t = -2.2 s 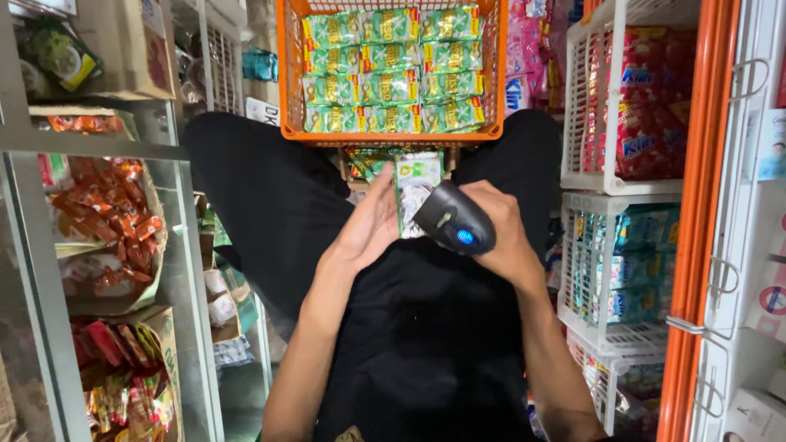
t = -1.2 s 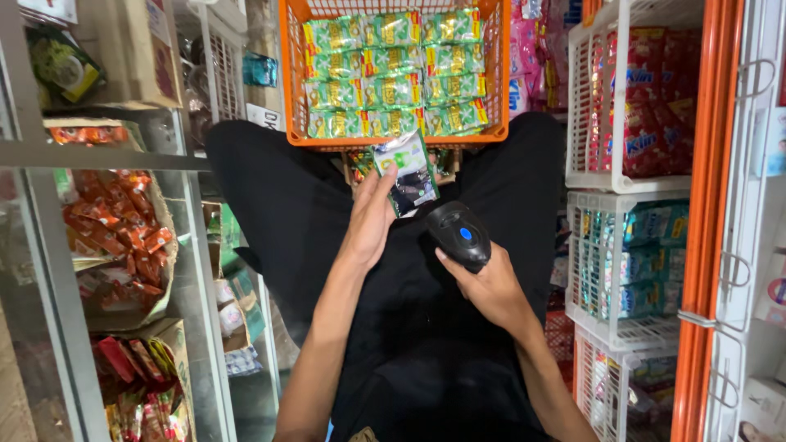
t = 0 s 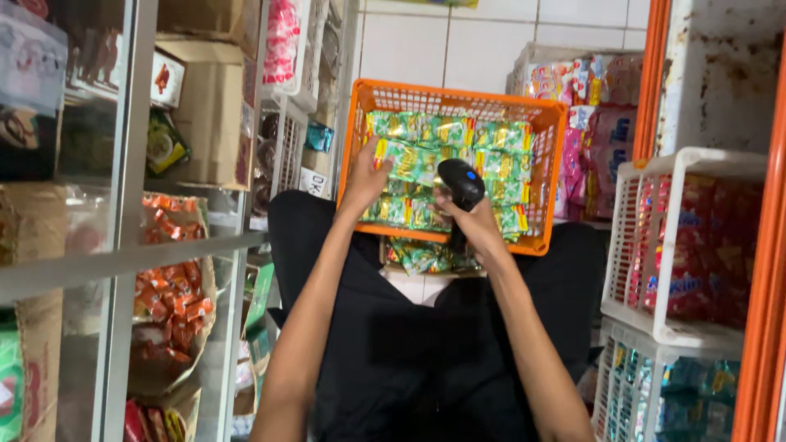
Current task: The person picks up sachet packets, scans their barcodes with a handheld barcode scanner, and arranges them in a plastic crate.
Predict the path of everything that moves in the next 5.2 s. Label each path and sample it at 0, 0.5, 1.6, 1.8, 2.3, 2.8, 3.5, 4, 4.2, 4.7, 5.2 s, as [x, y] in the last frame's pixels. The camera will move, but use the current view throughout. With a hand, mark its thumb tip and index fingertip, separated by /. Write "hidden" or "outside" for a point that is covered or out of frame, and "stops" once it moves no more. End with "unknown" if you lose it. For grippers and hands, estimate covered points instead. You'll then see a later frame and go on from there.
black handheld barcode scanner: [461, 187] [468, 196] [485, 214] [496, 244] [509, 266] [510, 274] [528, 279] [491, 317] [485, 317] [537, 317] [546, 295]
green sachet packet: [409, 162] [388, 156] [388, 155] [387, 148] stops
green sachet packet: hidden hidden hidden hidden hidden [441, 275] [470, 281] [456, 260] [456, 263] [476, 289] [489, 295]
left hand: [394, 156]/[378, 133] [406, 178]/[400, 149] [418, 154]/[413, 125] [429, 164]/[434, 147] [425, 267]/[425, 249] [435, 272]/[432, 266] [467, 294]/[475, 285] [459, 281]/[459, 252] [457, 288]/[443, 247] [468, 299]/[471, 273] [476, 322]/[494, 263]
right hand: [439, 200]/[442, 185] [447, 206]/[447, 193] [470, 217]/[456, 216] [482, 248]/[471, 242] [501, 270]/[495, 273] [491, 279]/[487, 272] [496, 279]/[499, 276] [470, 326]/[466, 326] [463, 325]/[465, 337] [505, 320]/[508, 305] [508, 302]/[522, 287]

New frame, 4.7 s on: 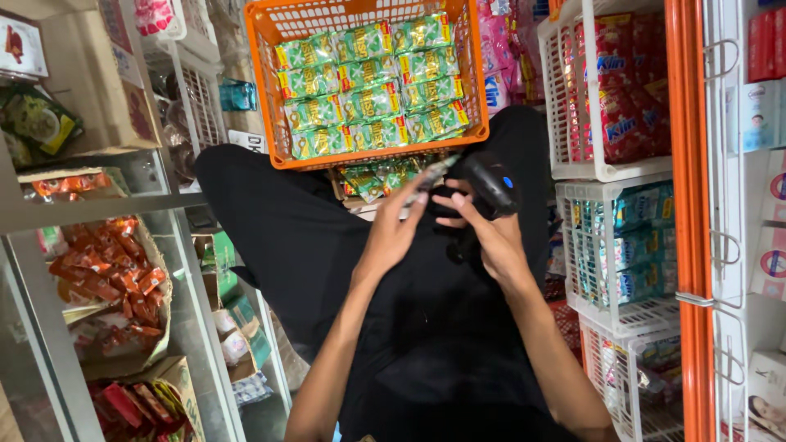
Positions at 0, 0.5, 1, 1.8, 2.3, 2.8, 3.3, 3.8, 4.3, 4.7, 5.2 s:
black handheld barcode scanner: [489, 187] [495, 169] [485, 166] [459, 180] [462, 176] [451, 159] [470, 156] [464, 155] [445, 172] [452, 185] [458, 185]
green sachet packet: [427, 182] [440, 182] [432, 56] [423, 64] [425, 59] stops
left hand: [422, 194]/[420, 169] [435, 212]/[436, 147] [433, 102]/[444, 51] [431, 111]/[449, 96] [431, 109]/[450, 87] [439, 81]/[441, 51] [437, 89]/[440, 58] [387, 92]/[382, 79] [394, 188]/[371, 171] [393, 177]/[388, 176] [402, 234]/[400, 235]
right hand: [461, 199]/[460, 186] [461, 187]/[471, 170] [467, 180]/[461, 178] [442, 198]/[439, 195] [443, 193]/[440, 192] [434, 175]/[432, 172] [452, 169]/[449, 164] [445, 170]/[445, 168] [439, 171]/[438, 180] [442, 182]/[442, 188] [448, 198]/[448, 199]

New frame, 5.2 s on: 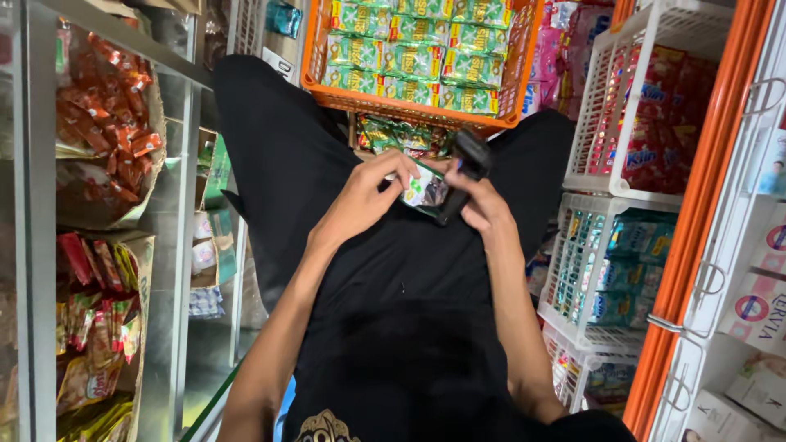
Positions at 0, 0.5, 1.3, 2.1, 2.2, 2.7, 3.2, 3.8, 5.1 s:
black handheld barcode scanner: [468, 160] [459, 147] [415, 174] [488, 116] [498, 106] [554, 127] [556, 154] [489, 145] [463, 163]
green sachet packet: [421, 187] [401, 156] [368, 112] [424, 133] [444, 114] [470, 62] [462, 67] stops
left hand: [403, 182]/[401, 181] [388, 160]/[406, 142] [366, 118]/[369, 99] [432, 139]/[442, 127] [439, 120]/[447, 110] [467, 100]/[469, 85] [461, 106]/[469, 89] [473, 85]/[478, 68] [386, 171]/[391, 166]
right hand: [454, 169]/[454, 172] [414, 168]/[432, 164] [397, 190]/[404, 187] [448, 138]/[460, 127] [455, 121]/[471, 118] [517, 128]/[522, 131] [521, 152]/[526, 153] [463, 157]/[466, 158] [457, 163]/[453, 172]

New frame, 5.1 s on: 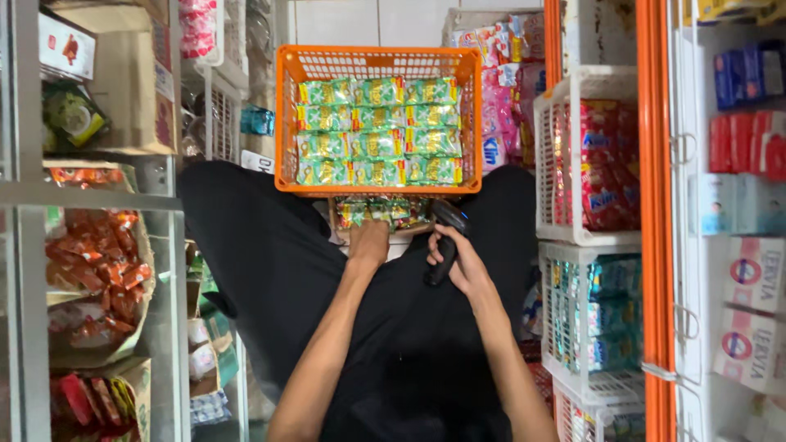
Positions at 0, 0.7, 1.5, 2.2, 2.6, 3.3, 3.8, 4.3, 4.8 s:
black handheld barcode scanner: [447, 226] [465, 259] [565, 219] [573, 175] [582, 162] [447, 232] [433, 224] [417, 232] [421, 231]
green sachet packet: hidden [403, 247] [387, 235] [399, 214] [412, 206] [416, 194] [410, 191] stops
left hand: [378, 237]/[382, 232] [400, 234]/[397, 230] [369, 210]/[373, 204] [379, 195]/[380, 195] [386, 185]/[392, 181] [409, 203]/[381, 156] [411, 209]/[408, 172] [399, 207]/[407, 195] [395, 204]/[406, 193]
right hand: [442, 227]/[439, 235] [453, 263]/[453, 262] [534, 233]/[549, 200] [541, 180]/[549, 174] [549, 160]/[577, 162] [429, 248]/[435, 253] [408, 238]/[412, 233] [398, 249]/[406, 256] [402, 247]/[412, 254]

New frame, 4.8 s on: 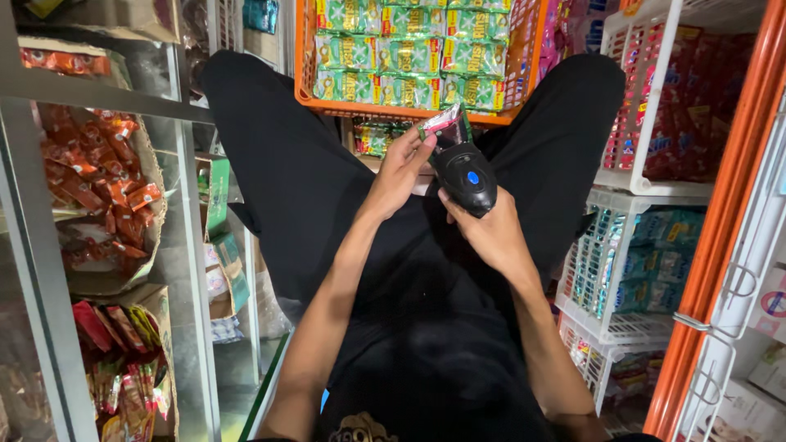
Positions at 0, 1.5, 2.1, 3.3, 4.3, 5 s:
black handheld barcode scanner: [465, 178] [523, 150] [519, 129] [520, 90] [587, 252] [547, 226]
green sachet packet: [445, 126] [457, 151] [458, 162] [415, 51] [394, 52] [394, 52]
left hand: [433, 141]/[444, 129] [473, 190]/[487, 156] [460, 176]/[466, 87] [429, 68]/[440, 56] [395, 168]/[394, 151] [382, 153]/[379, 145]
right hand: [442, 196]/[452, 204] [487, 154]/[495, 146] [471, 163]/[490, 132] [491, 100]/[497, 99] [553, 249]/[549, 245] [517, 229]/[515, 228]

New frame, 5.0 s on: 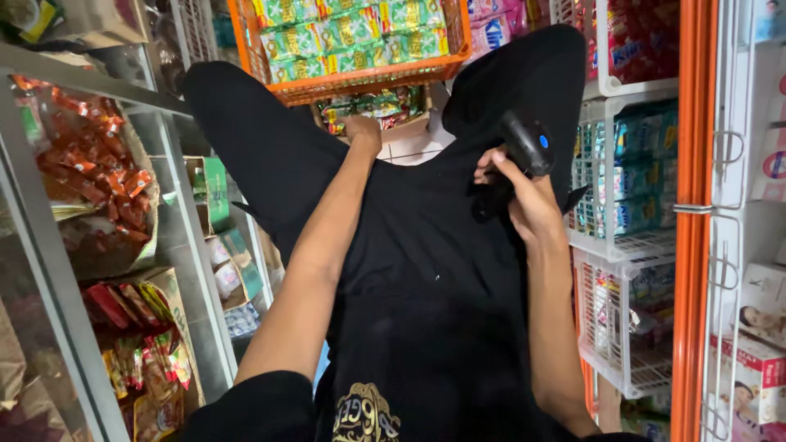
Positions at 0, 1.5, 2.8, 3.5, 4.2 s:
black handheld barcode scanner: [524, 147] [479, 74] [448, 4] outside outside
green sachet packet: hidden [418, 86] [362, 18] outside outside
left hand: [370, 138]/[367, 132] [397, 90]/[399, 84] [379, 50]/[366, 44] [371, 14]/outside [412, 112]/[429, 89]
right hand: [496, 156]/[495, 158] [463, 80]/[457, 88] [425, 17]/[428, 29] outside [451, 4]/outside

